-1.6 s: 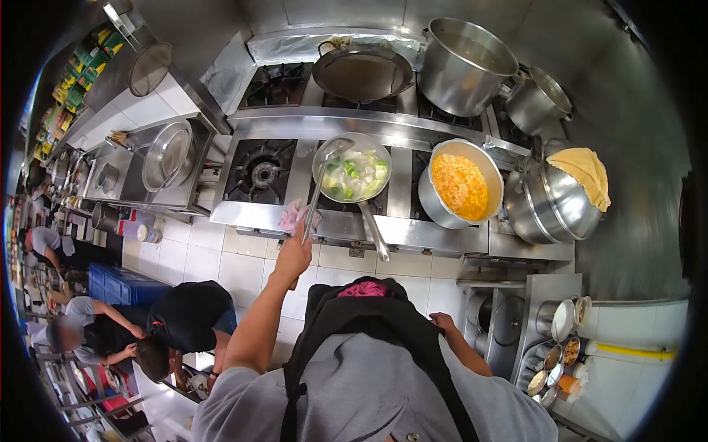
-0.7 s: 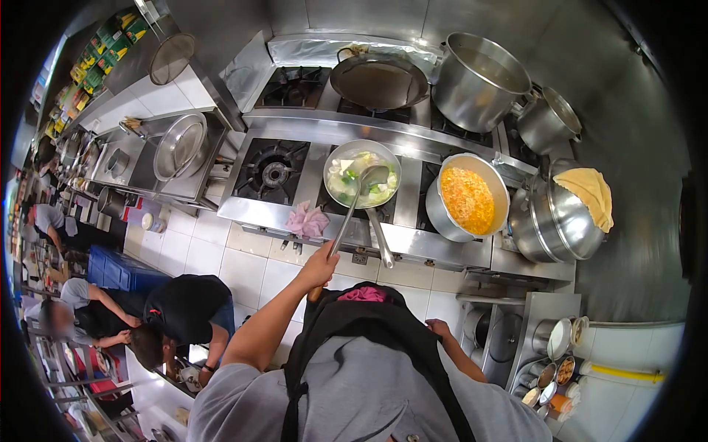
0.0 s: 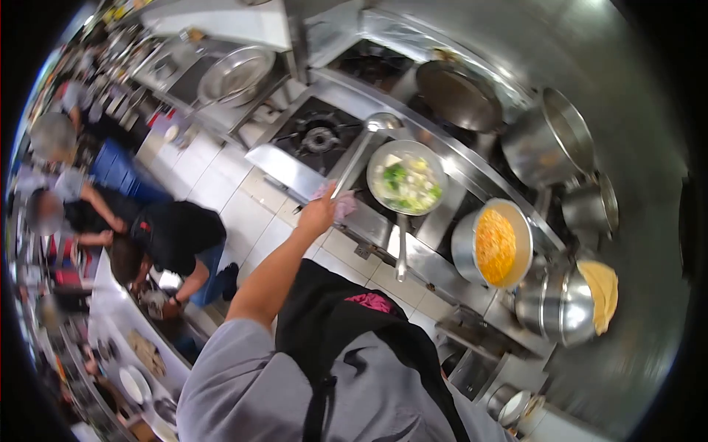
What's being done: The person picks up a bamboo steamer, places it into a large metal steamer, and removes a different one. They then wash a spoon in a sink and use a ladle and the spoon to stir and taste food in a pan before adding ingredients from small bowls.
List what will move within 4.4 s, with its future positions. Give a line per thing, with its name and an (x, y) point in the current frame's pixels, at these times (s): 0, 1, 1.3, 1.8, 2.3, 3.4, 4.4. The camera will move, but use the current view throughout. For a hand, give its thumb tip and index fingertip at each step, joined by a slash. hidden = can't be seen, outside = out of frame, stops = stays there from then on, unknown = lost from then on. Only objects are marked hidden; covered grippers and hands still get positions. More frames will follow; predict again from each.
long metal ladle with wooden handle: (353, 164) (329, 158) (329, 158) (329, 158) (329, 158) hidden hidden
left hand: (336, 206)/(334, 184) (143, 8)/(144, 4) outside outside (107, 92)/(107, 88) outside (134, 63)/(133, 65)

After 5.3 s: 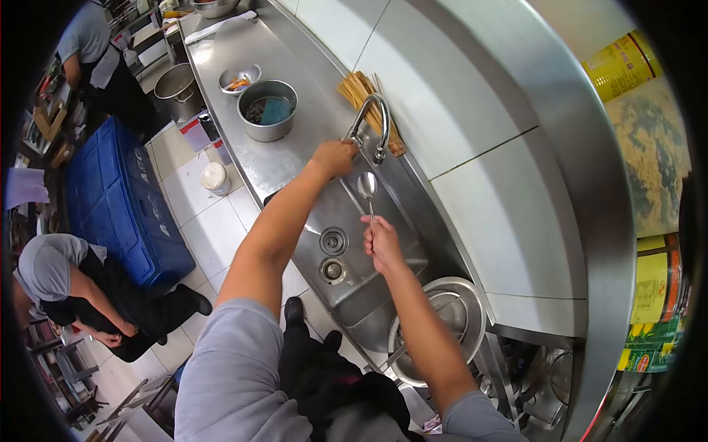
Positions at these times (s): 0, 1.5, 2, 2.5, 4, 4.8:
metal tablespoon: (370, 199) (356, 179) (357, 186) (357, 193) (403, 228) (454, 401)
left hand: (350, 161)/(359, 149) (355, 162)/(360, 168) (361, 166)/(366, 176) (357, 173)/(362, 177) (371, 145)/(375, 147) (370, 287)/(373, 277)
right hand: (374, 220)/(365, 220) (360, 183)/(359, 191) (361, 184)/(363, 195) (361, 190)/(365, 207) (418, 251)/(421, 248) (458, 416)/(461, 410)

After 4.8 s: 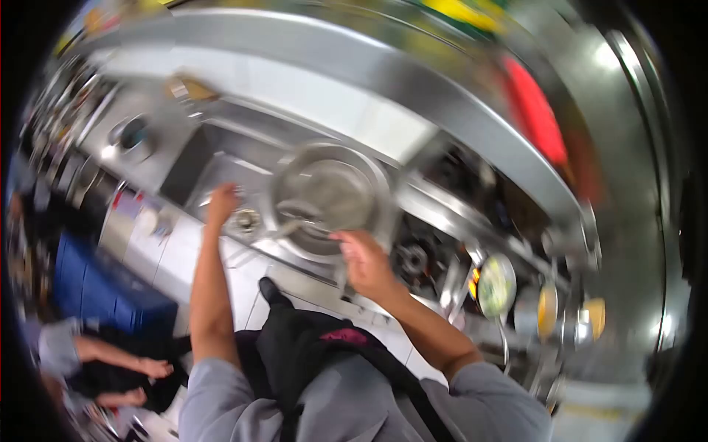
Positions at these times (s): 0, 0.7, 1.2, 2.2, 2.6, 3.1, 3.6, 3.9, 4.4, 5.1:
long metal ladle with wooden handle: (451, 301) (451, 301) (451, 301) (461, 290) (477, 297) (481, 318) (494, 325) (487, 317) (486, 320) (496, 325)
metal tablespoon: (313, 224) (525, 326) (524, 298) (515, 290) (525, 305) (523, 312) (536, 317) (542, 320) stops
left hand: (234, 193)/(235, 186) (308, 231)/(305, 213) (453, 314)/(452, 308) (455, 333)/(453, 329) (471, 349)/(467, 337) (477, 354)/(476, 339) (492, 356)/(492, 340) (477, 352)/(482, 335) (490, 343)/(483, 336) (496, 359)/(494, 340)
right hand: (347, 247)/(340, 236) (517, 346)/(518, 339) (526, 307)/(524, 305) (518, 300)/(517, 298) (523, 325)/(525, 322) (521, 329)/(521, 328) (538, 330)/(535, 330) (547, 331)/(543, 330) stops

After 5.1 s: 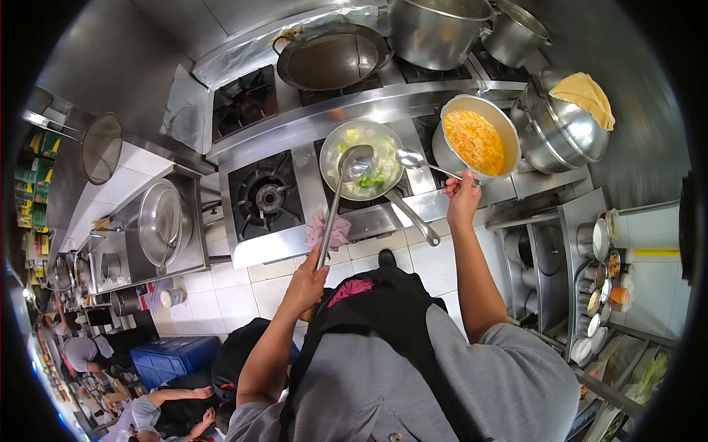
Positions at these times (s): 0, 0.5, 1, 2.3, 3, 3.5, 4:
long metal ladle with wooden handle: (331, 221) (321, 220) (330, 220) (309, 217) (316, 212) (319, 214) (298, 212)
metal tablespoon: (434, 168) (417, 174) (400, 166) hidden (555, 346) (512, 213) (568, 335)
left hand: (328, 270)/(318, 246) (322, 269)/(314, 245) (327, 286)/(317, 256) (316, 275)/(304, 252) (319, 274)/(308, 247) (316, 273)/(306, 247) (313, 244)/(305, 235)
right hand: (471, 171)/(460, 174) (447, 171)/(438, 175) (430, 160)/(422, 167) unknown

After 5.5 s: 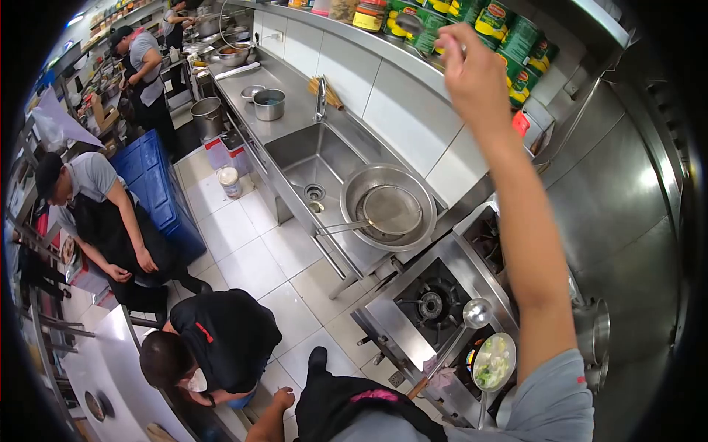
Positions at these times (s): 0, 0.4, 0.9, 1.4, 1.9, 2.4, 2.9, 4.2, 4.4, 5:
long metal ladle with wooden handle: (447, 349) (447, 349) (447, 349) (491, 399) outside outside outside hidden hidden hidden
metal tablespoon: (429, 32) (470, 73) hidden hidden hidden hidden hidden hidden hidden hidden
left hand: (293, 394)/(293, 389) (292, 385)/(293, 381) (375, 382)/(378, 375) (427, 370)/(425, 369) outside outside outside unknown
right hand: (448, 44)/(448, 39) (485, 79)/(473, 68) (561, 271)/(558, 255) outside outside unknown

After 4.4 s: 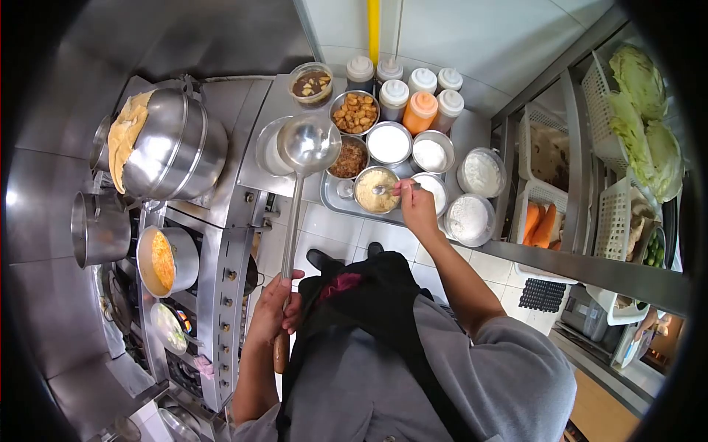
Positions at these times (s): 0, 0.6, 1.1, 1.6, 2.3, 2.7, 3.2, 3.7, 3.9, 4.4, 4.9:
long metal ladle with wooden handle: (291, 232) (295, 235) (326, 237) (330, 237) (327, 260) (179, 347) (187, 371) (174, 364) stops
small metal seasoning spoon: (394, 188) (394, 186) (438, 192) (446, 192) (453, 194) hidden hidden hidden hidden hidden hidden
left hand: (289, 278)/(305, 278) (294, 284)/(306, 283) (316, 293)/(325, 289) (319, 291)/(328, 287) (313, 308)/(325, 304) (197, 362)/(210, 353) (200, 370)/(205, 373) (180, 364)/(183, 360) (178, 367)/(182, 367) (201, 374)/(197, 372) (188, 370)/(183, 370)
right hand: (408, 183)/(400, 190) (420, 174)/(408, 183) (453, 185)/(444, 192) (464, 188)/(453, 192) (463, 184)/(456, 189) (446, 177)/(458, 169) (303, 230)/(305, 211) (319, 294)/(323, 291) (331, 273)/(336, 275) (230, 270)/(236, 267) (286, 286)/(293, 283)

